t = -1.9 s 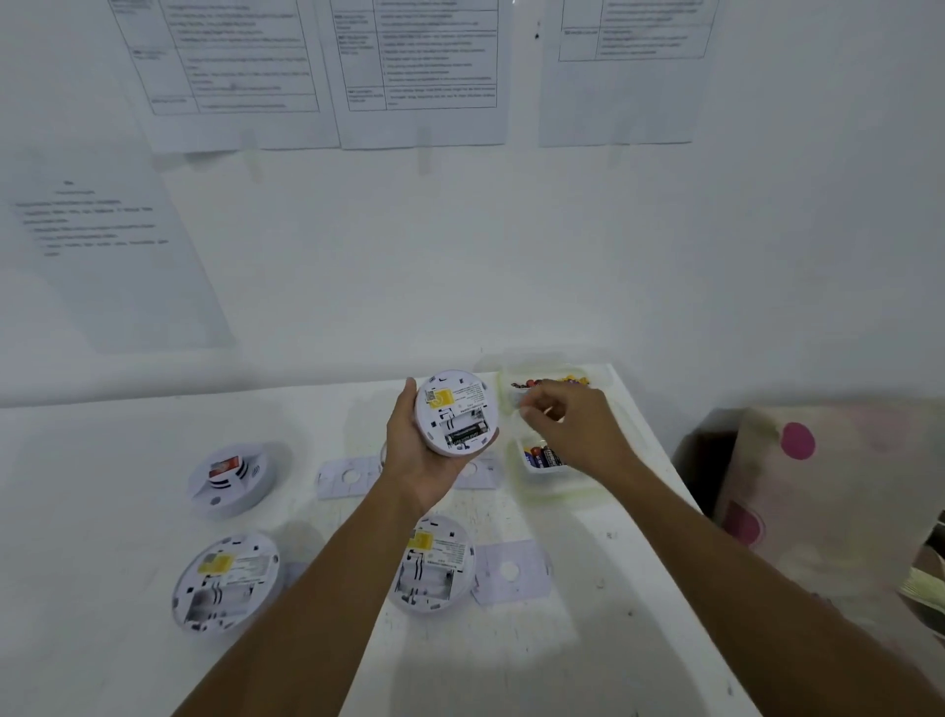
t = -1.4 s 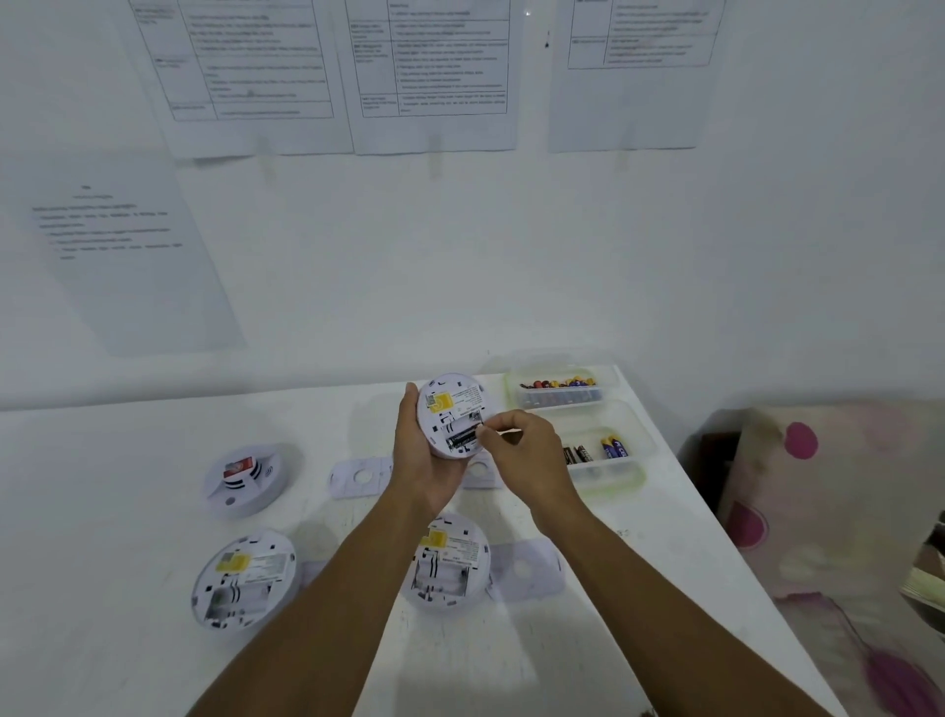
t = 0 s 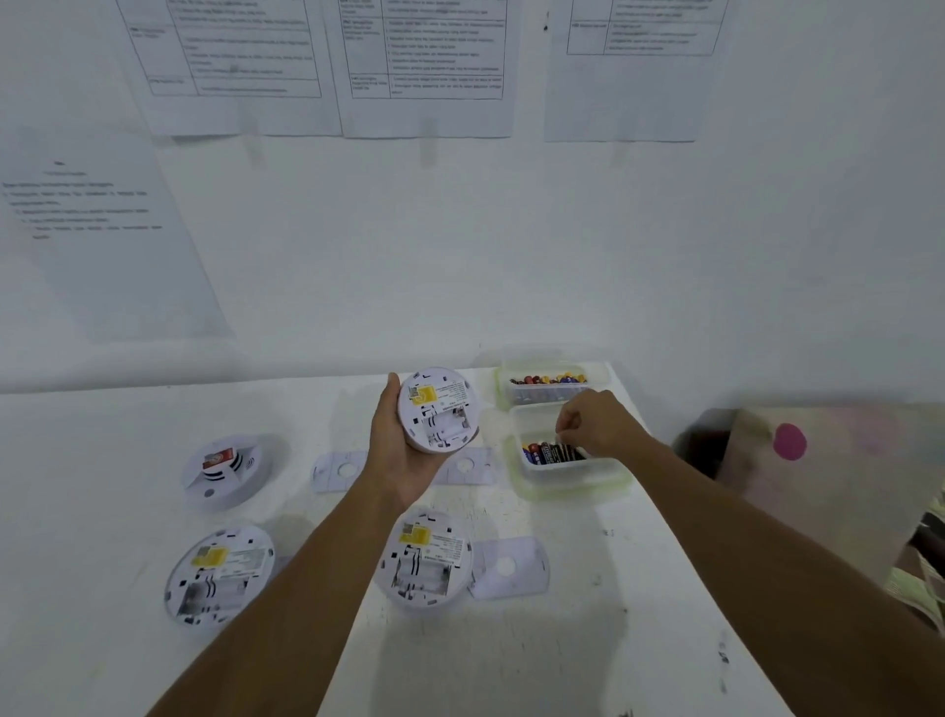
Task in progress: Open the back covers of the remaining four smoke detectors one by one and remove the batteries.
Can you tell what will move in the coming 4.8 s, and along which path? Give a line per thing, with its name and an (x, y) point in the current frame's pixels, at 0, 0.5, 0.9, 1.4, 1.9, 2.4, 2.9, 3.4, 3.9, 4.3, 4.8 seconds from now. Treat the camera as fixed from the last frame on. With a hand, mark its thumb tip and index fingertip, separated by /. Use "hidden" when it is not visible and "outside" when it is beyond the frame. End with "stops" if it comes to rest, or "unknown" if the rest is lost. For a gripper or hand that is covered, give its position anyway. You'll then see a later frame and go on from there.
round white smoke detector: (439, 409) (427, 419) (343, 434) (291, 462) (292, 458) (277, 457) stops
round white smoke detector: (224, 469) (224, 469) (224, 469) (224, 469) (197, 467) (145, 438) (148, 439) (139, 446) (64, 461) (70, 460) (104, 442)
white back cover plate: hidden hidden hidden hidden hidden (150, 437) (133, 439) (104, 446) (165, 470) (170, 483) (209, 489)
black AA battery: hidden hidden hidden hidden hidden hidden hidden hidden (68, 469) (74, 469) (107, 452)
black AA battery: hidden hidden hidden hidden hidden hidden hidden hidden (86, 480) (92, 479) (127, 464)
left hand: (398, 379)/(446, 379) (404, 390)/(437, 390) (305, 417)/(307, 423) (239, 459)/(248, 434) (209, 498)/(224, 443) (142, 418)/(179, 402) (124, 409)/(188, 410) (110, 411)/(173, 412) (31, 430)/(92, 425) (32, 429)/(101, 423) (74, 411)/(134, 406)
right hand: (560, 438)/(560, 439) (475, 411)/(476, 413) (378, 437)/(383, 431) (323, 455)/(332, 449) (322, 454)/(331, 446) (236, 437)/(234, 429) (115, 456)/(161, 411) (105, 463)/(144, 422) (209, 442)/(184, 445) (182, 487)/(192, 464) (125, 446)/(130, 426)

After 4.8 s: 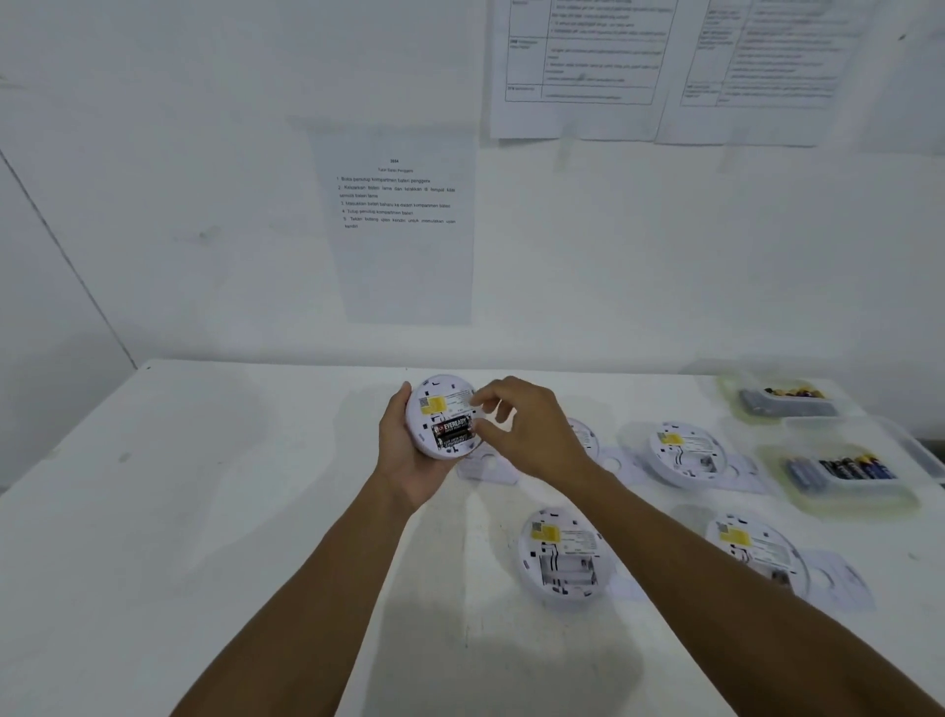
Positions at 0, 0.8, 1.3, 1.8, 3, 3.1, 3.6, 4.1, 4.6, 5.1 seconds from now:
round white smoke detector: (444, 415) (512, 419) (521, 417) (523, 410) (809, 426) (813, 425) (794, 422) (785, 425) (786, 411) (808, 420)
black AA battery: (450, 426) (521, 429) (534, 429) (556, 408) (865, 466) (868, 470) hidden hidden hidden hidden
black AA battery: (455, 438) (509, 443) (521, 438) (525, 433) (770, 449) (774, 448) (760, 446) (770, 444) (858, 451) (855, 467)
left hand: (416, 385)/(457, 386) (482, 387)/(528, 393) (489, 384)/(534, 393) (486, 380)/(534, 383) (736, 391)/(759, 396) (740, 390)/(762, 394) (719, 392)/(755, 394) (715, 394)/(747, 396) (713, 381)/(746, 381) (726, 389)/(760, 387)
right hand: (473, 422)/(473, 404) (521, 438)/(528, 425) (521, 440)/(528, 421) (545, 412)/(540, 401) (845, 453)/(841, 457) (846, 444)/(844, 449) (798, 445)/(787, 438) (784, 423)/(786, 426) (856, 435)/(864, 432) (845, 462)/(856, 459)

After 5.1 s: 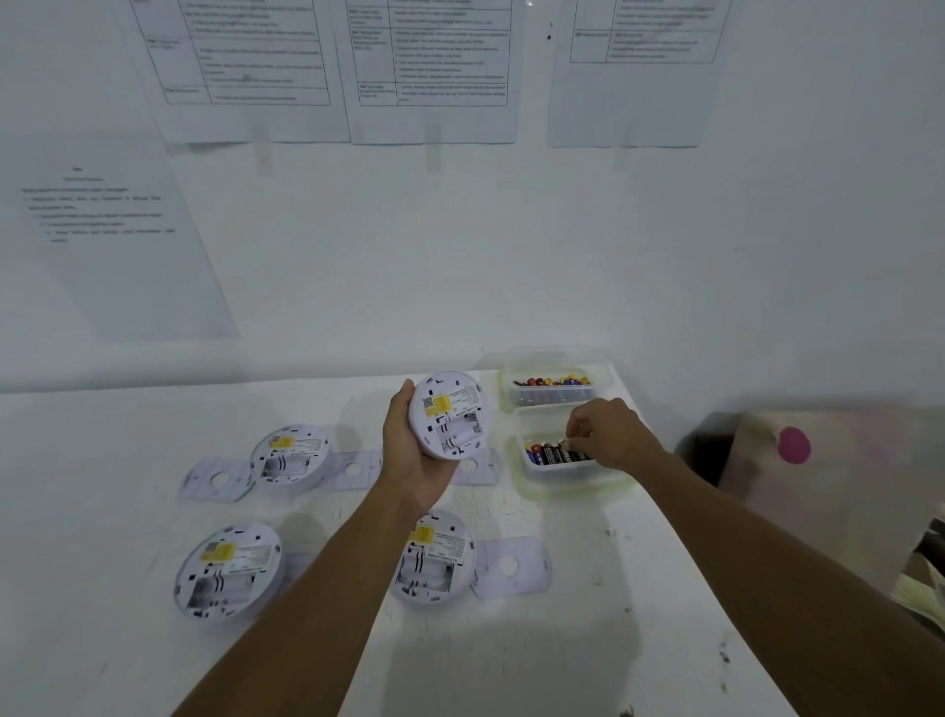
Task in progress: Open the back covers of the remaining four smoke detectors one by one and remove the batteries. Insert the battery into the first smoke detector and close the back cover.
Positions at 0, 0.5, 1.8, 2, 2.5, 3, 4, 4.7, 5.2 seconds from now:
round white smoke detector: (449, 414) (459, 410) (464, 378) (462, 376) (455, 378) (452, 378) (451, 374) (456, 388) (428, 401)
blue and yellow AA battery: hidden hidden (539, 350) (506, 359) (461, 397) (458, 399) (458, 394) (464, 410) (434, 428)
blue and yellow AA battery: hidden hidden hidden hidden hidden hidden (512, 345) (464, 396) (431, 414)
thin white pry stick: hidden hidden (549, 332) (531, 340) hidden hidden (537, 333) hidden hidden
left hand: (414, 387)/(455, 382) (424, 379)/(466, 380) (433, 350)/(471, 353) (430, 348)/(468, 351) (422, 353)/(465, 353) (420, 350)/(457, 356) (420, 347)/(458, 348) (427, 360)/(468, 363) (391, 372)/(438, 370)
right hand: (565, 447)/(574, 443) (531, 424)/(529, 433) (540, 344)/(538, 337) (507, 351)/(515, 347) (473, 397)/(476, 391) (536, 360)/(526, 356) (517, 344)/(517, 334) (444, 402)/(489, 355) (441, 405)/(479, 360)

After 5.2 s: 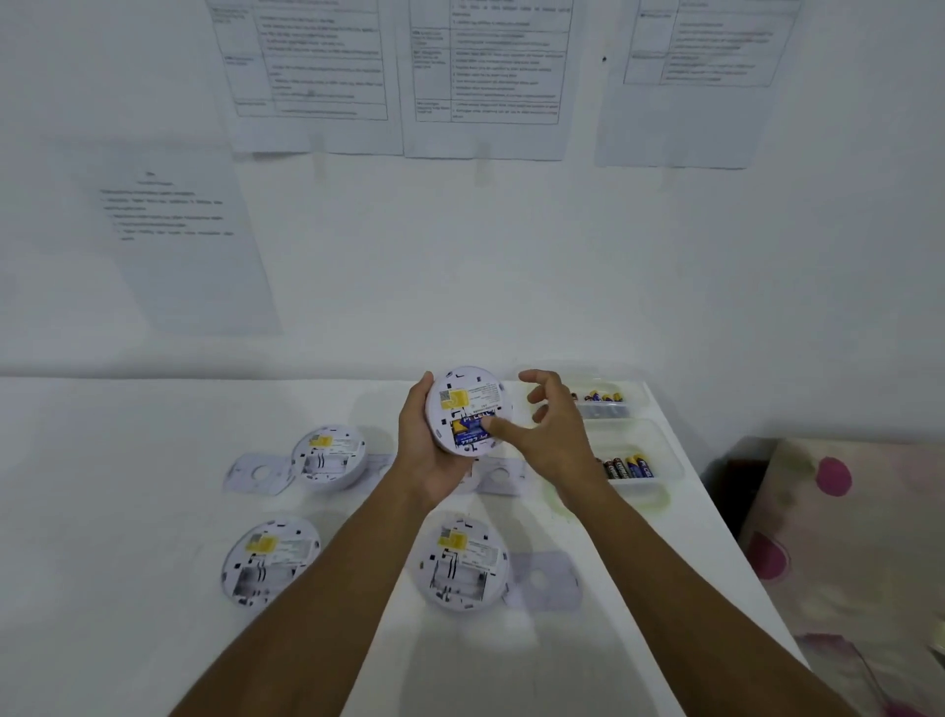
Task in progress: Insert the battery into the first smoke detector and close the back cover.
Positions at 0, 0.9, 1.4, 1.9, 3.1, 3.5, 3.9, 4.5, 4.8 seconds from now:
round white smoke detector: (468, 411) (212, 441) (175, 444) (169, 443) (207, 449) (207, 448) (197, 449) (211, 457) (215, 468)
white back cover plate: (258, 473) (258, 473) (243, 473) (207, 418) (167, 451) (164, 448) (184, 451) hidden hidden
blue and yellow AA battery: (472, 438) (196, 466) (158, 466) (152, 464) hidden hidden hidden hidden hidden
blue and yellow AA battery: (471, 424) (195, 454) (157, 454) (150, 453) hidden hidden hidden hidden hidden
left hand: (433, 380)/(478, 380) (141, 410)/(205, 409) (108, 415)/(168, 410) (110, 417)/(157, 411) (142, 420)/(209, 421) (139, 420)/(209, 422) (129, 416)/(200, 414) (159, 447)/(172, 439) (183, 496)/(180, 446)
right hand: (482, 416)/(520, 373) (258, 467)/(265, 452) (235, 489)/(251, 454) (225, 406)/(219, 400) (136, 464)/(169, 433) (130, 450)/(169, 427) (141, 421)/(183, 417) (208, 447)/(217, 435) (211, 494)/(229, 480)

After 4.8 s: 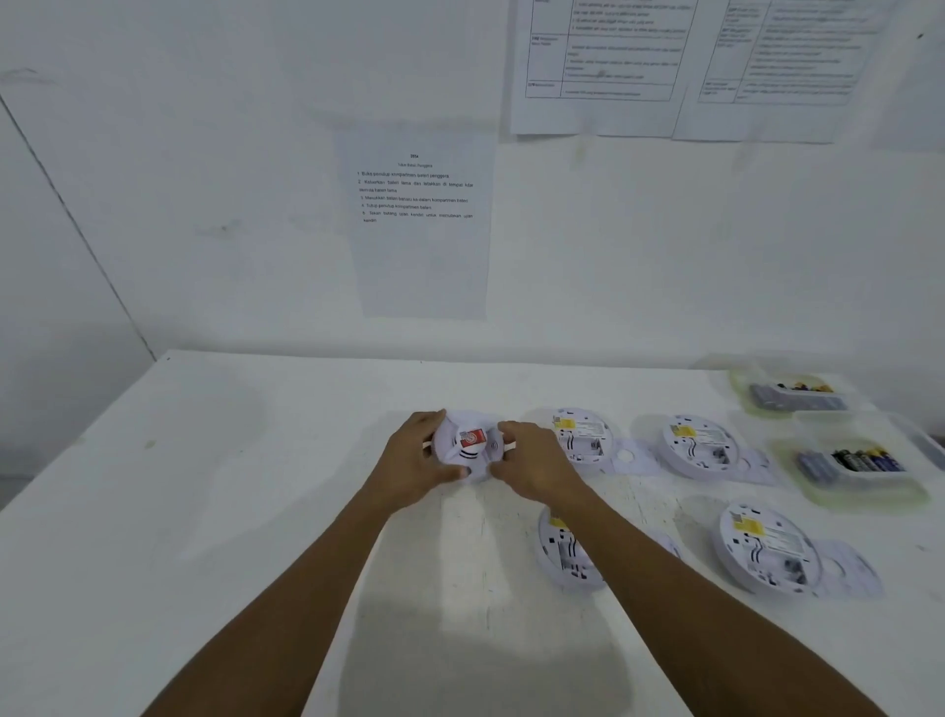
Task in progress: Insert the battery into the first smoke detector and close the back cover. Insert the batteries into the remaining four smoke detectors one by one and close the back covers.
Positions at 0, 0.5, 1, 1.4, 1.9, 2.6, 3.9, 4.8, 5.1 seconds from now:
round white smoke detector: (580, 439) (580, 439) (580, 439) (636, 425) (694, 402) (816, 407) (836, 357) (855, 354) (841, 347)
red AA battery: hidden hidden hidden hidden hidden hidden (797, 349) (760, 387) (730, 385)
thin white pry stick: (509, 446) hidden hidden hidden (675, 411) hidden hidden hidden hidden
left hand: (476, 470)/(461, 422) (474, 458)/(459, 419) (556, 460)/(541, 400) (600, 467)/(571, 396) (574, 379)/(617, 382) (670, 381)/(705, 382) (691, 354)/(724, 356) (703, 347)/(731, 348) (697, 342)/(727, 345)
right hand: (490, 469)/(498, 457) (496, 457)/(492, 448) (623, 428)/(597, 419) (632, 434)/(623, 418) (648, 410)/(651, 384) (755, 414)/(747, 401) (801, 344)/(808, 337) (791, 388)/(776, 386) (794, 378)/(772, 377)

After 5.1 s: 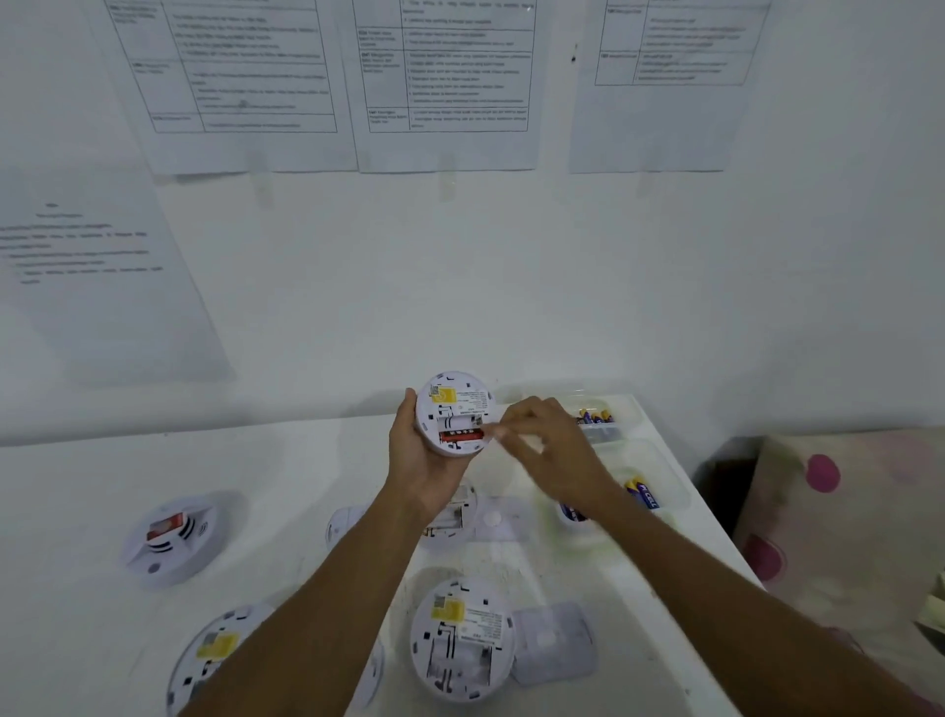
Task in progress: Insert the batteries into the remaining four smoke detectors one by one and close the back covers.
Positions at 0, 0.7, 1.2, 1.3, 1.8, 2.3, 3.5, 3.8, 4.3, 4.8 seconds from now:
round white smoke detector: (455, 412) (449, 411) (461, 418) (457, 421) (443, 439) (307, 459) (251, 483) (279, 488) (273, 490) (270, 490)
white back cover plate: (349, 526) (349, 526) (349, 526) (349, 526) (349, 526) (349, 526) (307, 476) (272, 486) (266, 496) (263, 491)
red AA battery: (461, 436) (452, 433) (464, 441) (459, 445) (442, 468) (312, 487) (258, 509) (273, 516) hidden hidden
red AA battery: hidden hidden (479, 421) (472, 426) (449, 452) (310, 471) (257, 493) (268, 502) hidden hidden
left hand: (416, 394)/(461, 389) (412, 390)/(454, 386) (423, 395)/(472, 388) (420, 398)/(470, 391) (402, 418)/(453, 411) (252, 442)/(317, 425) (199, 464)/(257, 449) (230, 464)/(293, 453) stops
right hand: (497, 429)/(487, 427) (556, 409)/(552, 403) (484, 415)/(481, 408) (475, 419)/(470, 418) (422, 451)/(482, 383) (372, 484)/(377, 464) (331, 449)/(319, 441) (292, 462)/(281, 449) (236, 517)/(268, 464) (235, 497)/(269, 458)

